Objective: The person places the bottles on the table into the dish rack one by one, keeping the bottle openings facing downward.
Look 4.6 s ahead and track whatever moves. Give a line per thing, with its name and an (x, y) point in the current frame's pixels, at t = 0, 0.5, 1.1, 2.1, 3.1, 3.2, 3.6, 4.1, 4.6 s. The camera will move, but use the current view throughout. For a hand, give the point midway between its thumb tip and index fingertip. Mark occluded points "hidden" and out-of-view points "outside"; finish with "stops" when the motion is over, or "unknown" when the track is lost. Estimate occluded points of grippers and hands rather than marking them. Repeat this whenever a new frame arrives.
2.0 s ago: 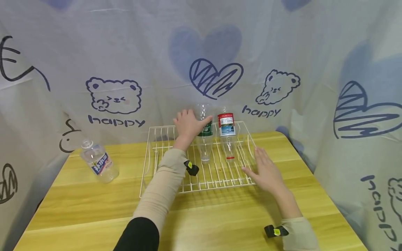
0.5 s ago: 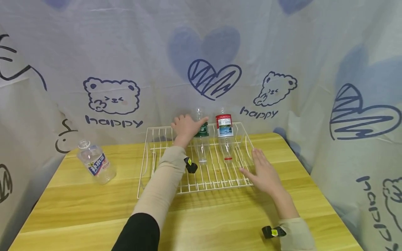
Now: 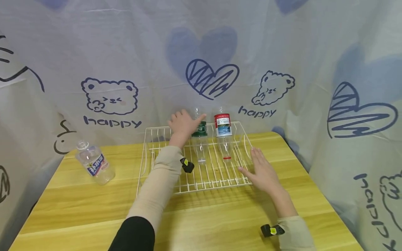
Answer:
left hand: (194, 115) (190, 109) (166, 127) (104, 174) (98, 176) (100, 175) (103, 174) (102, 170) (104, 169)

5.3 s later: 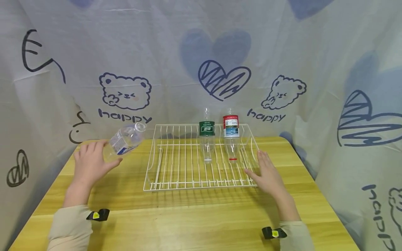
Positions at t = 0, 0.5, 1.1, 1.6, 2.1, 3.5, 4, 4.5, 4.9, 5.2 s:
clear plastic bottle with blue label: (124, 142) (138, 140) (164, 145) (182, 152) (190, 153) (197, 142) (195, 141) (180, 140) (174, 139) (172, 137)
left hand: (118, 150) (124, 146) (143, 146) (161, 147) (170, 147) (190, 142) (191, 140) (177, 137) (170, 136) (168, 133)

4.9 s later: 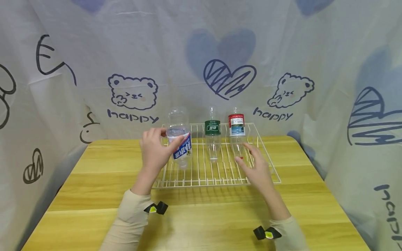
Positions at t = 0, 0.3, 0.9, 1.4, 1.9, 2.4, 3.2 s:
clear plastic bottle with blue label: (180, 138) (177, 136) (182, 127) (186, 124) (183, 129) (181, 133) (182, 136)
left hand: (176, 135) (173, 132) (179, 122) (184, 119) (181, 123) (179, 128) (180, 131)
right hand: (236, 149) (251, 150) (253, 155) (254, 156) unknown

